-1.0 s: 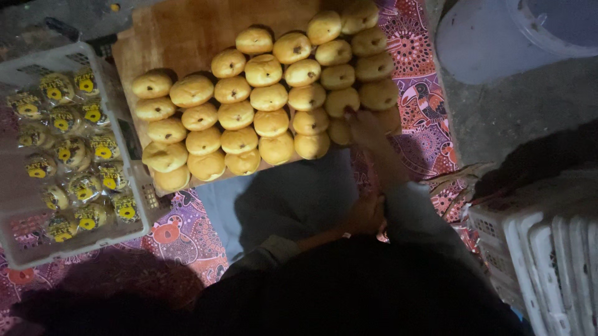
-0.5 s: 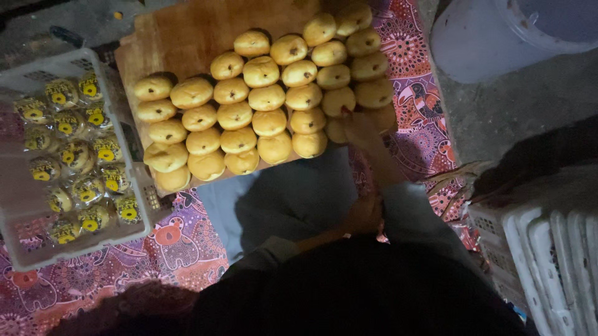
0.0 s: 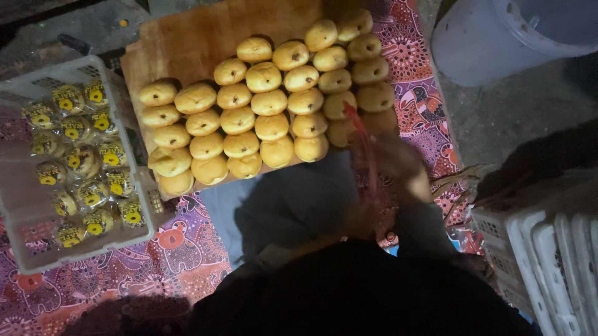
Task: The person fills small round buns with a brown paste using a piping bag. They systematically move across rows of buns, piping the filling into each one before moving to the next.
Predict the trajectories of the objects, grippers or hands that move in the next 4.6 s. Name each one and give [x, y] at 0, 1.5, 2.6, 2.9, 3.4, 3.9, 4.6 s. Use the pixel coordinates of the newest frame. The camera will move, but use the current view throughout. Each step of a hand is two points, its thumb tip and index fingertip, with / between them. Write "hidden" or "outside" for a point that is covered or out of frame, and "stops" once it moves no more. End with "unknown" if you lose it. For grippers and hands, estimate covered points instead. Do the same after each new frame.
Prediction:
reddish plastic piping bag: [366, 149] [363, 133] [367, 134] [375, 157] [410, 212] hidden hidden
left hand: [382, 204]/[385, 205] [380, 172]/[382, 173] [387, 180]/[388, 179] [381, 215]/[382, 213] [371, 249]/[369, 244] [356, 269]/[353, 263] [356, 268]/[354, 259]
right hand: [370, 139]/[362, 140] [341, 85]/[348, 99] [340, 80]/[343, 87] [372, 110]/[362, 115] [413, 217]/[407, 220] outside [364, 260]/[365, 250]

